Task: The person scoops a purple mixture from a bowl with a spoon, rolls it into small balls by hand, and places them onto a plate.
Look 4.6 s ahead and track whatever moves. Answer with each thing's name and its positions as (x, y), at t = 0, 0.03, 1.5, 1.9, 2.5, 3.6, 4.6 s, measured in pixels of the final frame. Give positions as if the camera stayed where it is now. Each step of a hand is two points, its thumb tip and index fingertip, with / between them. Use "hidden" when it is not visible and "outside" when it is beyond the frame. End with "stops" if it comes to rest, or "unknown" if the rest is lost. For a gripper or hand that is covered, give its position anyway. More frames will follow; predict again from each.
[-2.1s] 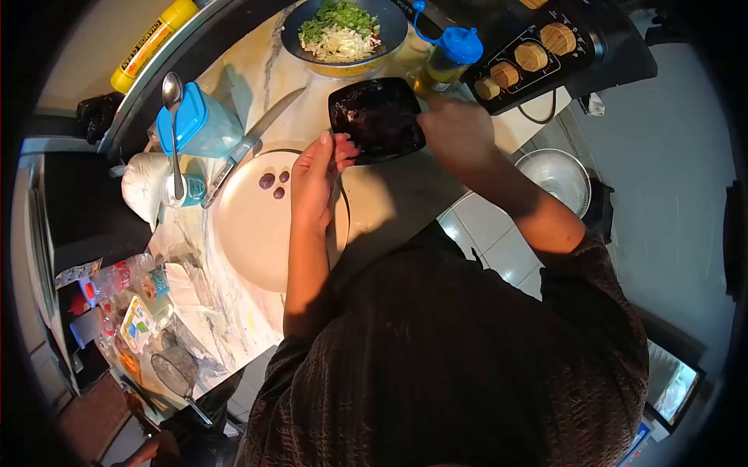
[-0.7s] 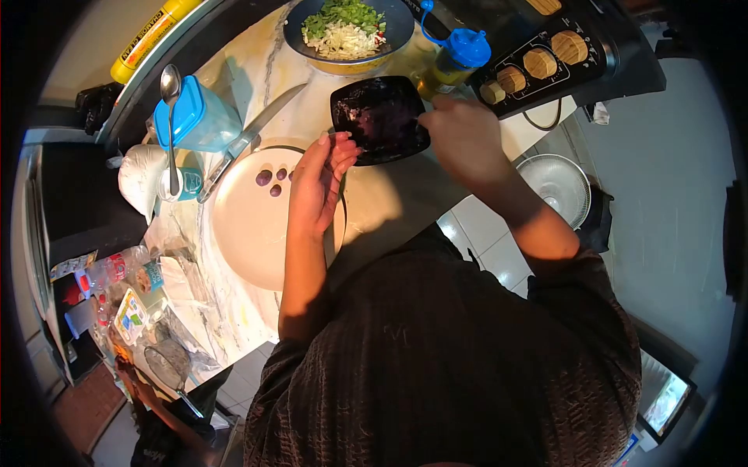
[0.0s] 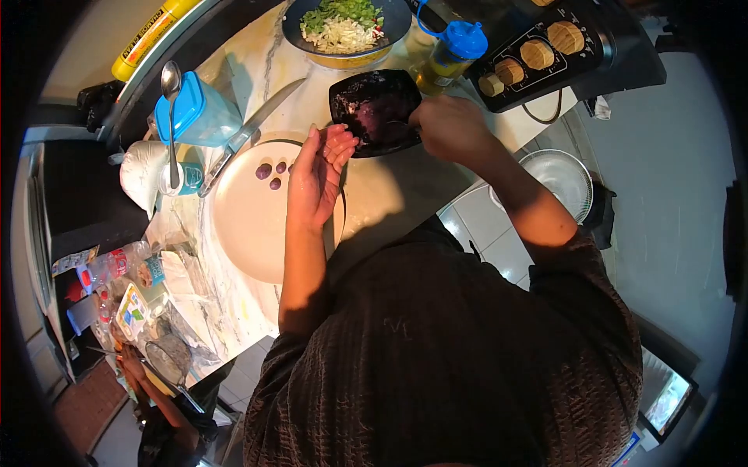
metal scooping spoon: (404, 121) (402, 124) (396, 129) (399, 123) (404, 126) (418, 125) (443, 137)
small purple dough ball: hidden hidden hidden hidden (362, 113) (348, 123) (356, 152)
left hand: (311, 129)/(340, 128) (310, 129)/(340, 128) (313, 140)/(331, 133) (320, 141)/(331, 134) (368, 112)/(354, 124) (327, 120)/(347, 119) (287, 124)/(355, 94)
right hand: (429, 128)/(420, 127) (428, 128)/(417, 127) (409, 137)/(407, 137) (407, 126)/(400, 121) (419, 133)/(406, 126) (420, 143)/(417, 124) (376, 154)/(367, 138)

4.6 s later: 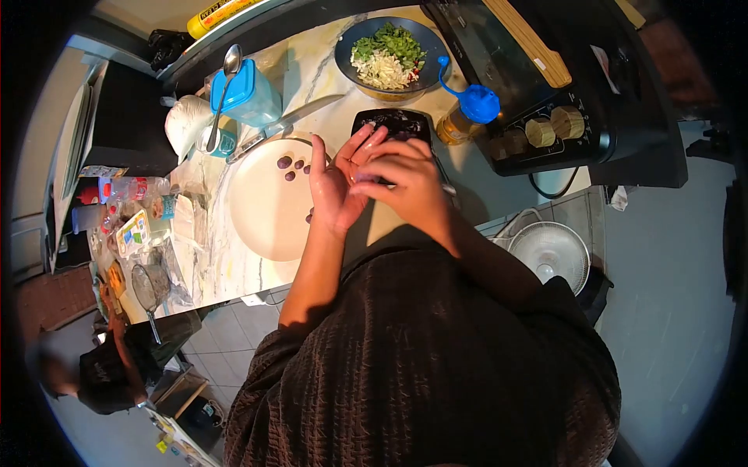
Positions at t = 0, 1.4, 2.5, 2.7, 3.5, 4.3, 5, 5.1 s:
small purple dough ball: (353, 175) hidden hidden hidden hidden hidden (273, 201) (277, 198)
left hand: (308, 136)/(371, 127) (289, 150)/(364, 114) (279, 152)/(351, 114) (296, 159)/(370, 120) (289, 168)/(358, 118) (217, 195)/(269, 142) (205, 198)/(250, 149) (209, 196)/(255, 149)
right hand: (367, 182)/(363, 168) (351, 214)/(344, 152) (350, 243)/(334, 178) (352, 221)/(343, 155) (369, 245)/(353, 179) (301, 253)/(277, 205) (287, 234)/(267, 192) (287, 225)/(272, 183)

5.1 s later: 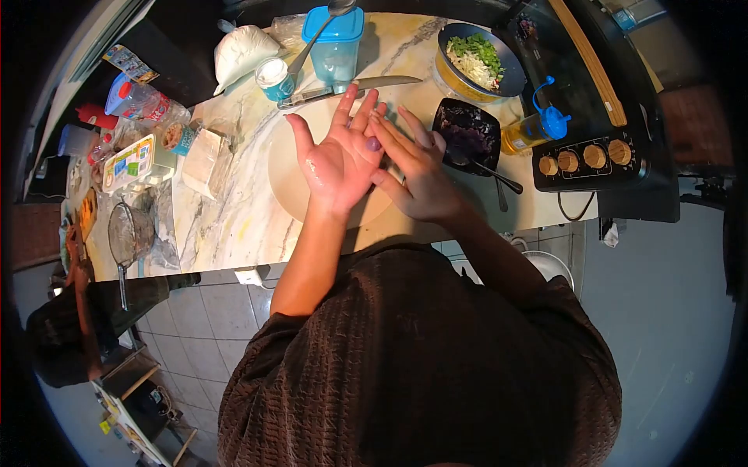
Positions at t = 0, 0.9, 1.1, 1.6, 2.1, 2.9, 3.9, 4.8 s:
small purple dough ball: (373, 144) (357, 183) (356, 193) (359, 195) (359, 195) hidden hidden hidden
left hand: (284, 117)/(356, 87) (227, 133)/(287, 103) (228, 136)/(285, 110) (239, 132)/(292, 112) (305, 110)/(338, 108) (442, 139)/(439, 139) (443, 147)/(440, 133) (433, 141)/(438, 131)
right hand: (369, 178)/(372, 125) (361, 188)/(351, 169) (358, 196)/(345, 179) (363, 201)/(349, 181) (460, 145)/(471, 135) (502, 166)/(498, 166) (503, 171)/(502, 173) (502, 176)/(498, 171)

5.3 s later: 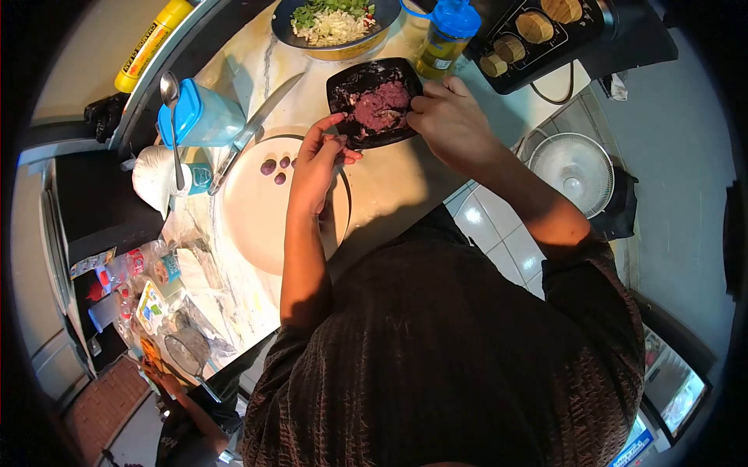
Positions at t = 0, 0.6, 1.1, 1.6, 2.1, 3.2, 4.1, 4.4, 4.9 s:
small purple dough ball: hidden (361, 106) (359, 102) (355, 101) (345, 106) (349, 107) (360, 110) (356, 111) (355, 119)
left hand: (341, 140)/(342, 117) (362, 122)/(332, 98) (370, 112)/(352, 100) (368, 110)/(348, 94) (356, 111)/(338, 95) (318, 102)/(355, 106) (362, 125)/(351, 101) (368, 129)/(356, 101) (359, 127)/(352, 109)
right hand: (427, 127)/(418, 125) (423, 122)/(420, 117) (419, 126)/(417, 122) (418, 125)/(416, 121) (421, 127)/(420, 123) (354, 121)/(351, 94) (367, 95)/(357, 98) (363, 101)/(356, 103) (362, 109)/(359, 107)

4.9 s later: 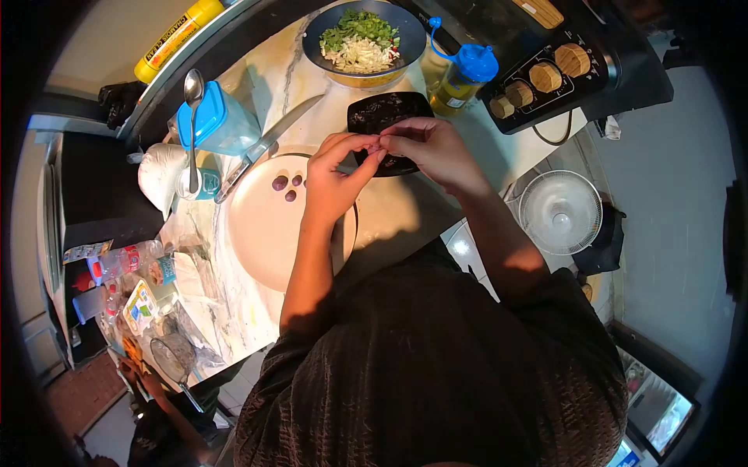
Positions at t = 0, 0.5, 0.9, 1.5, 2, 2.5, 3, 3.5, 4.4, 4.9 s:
small purple dough ball: (375, 147) (358, 132) (330, 132) (332, 134) (315, 185) (312, 180) hidden hidden (310, 190) (311, 187)
left hand: (378, 156)/(374, 138) (351, 142)/(349, 126) (320, 136)/(328, 122) (318, 136)/(328, 126) (243, 159)/(298, 118) (237, 176)/(286, 123) (227, 178)/(281, 120) (252, 170)/(318, 120) (244, 174)/(302, 121) (224, 180)/(289, 123)
right hand: (383, 139)/(379, 136) (393, 121)/(391, 117) (401, 128)/(403, 125) (339, 150)/(336, 116) (327, 187)/(308, 174) (320, 217)/(302, 165) (333, 239)/(301, 184) (316, 243)/(293, 181) (314, 233)/(295, 172) (315, 261)/(278, 206)

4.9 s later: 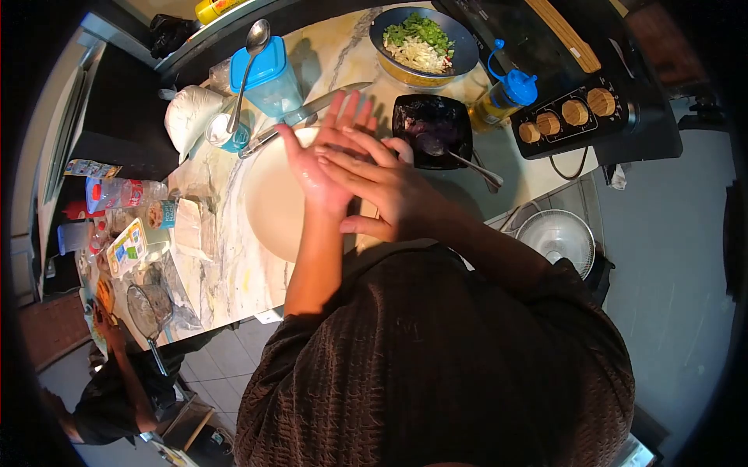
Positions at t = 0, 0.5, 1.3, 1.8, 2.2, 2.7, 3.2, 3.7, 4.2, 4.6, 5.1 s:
small purple dough ball: (356, 154) (357, 152) (358, 158) (359, 162) (346, 160) (349, 151) (346, 167) (344, 168) (342, 171) (340, 174) (338, 178)
left hand: (272, 125)/(346, 94) (274, 129)/(347, 95) (281, 130)/(353, 98) (284, 129)/(349, 98) (273, 135)/(338, 91) (274, 141)/(339, 93) (272, 138)/(336, 90) (256, 144)/(321, 90) (269, 140)/(333, 97) (277, 135)/(339, 99) (216, 186)/(261, 142)
right hand: (345, 224)/(325, 159) (355, 187)/(350, 123) (348, 206)/(330, 142) (359, 196)/(340, 140) (364, 213)/(351, 160) (357, 207)/(344, 144) (371, 193)/(362, 135) (360, 210)/(351, 152) (343, 214)/(332, 158) (351, 199)/(333, 160) (336, 189)/(331, 168)

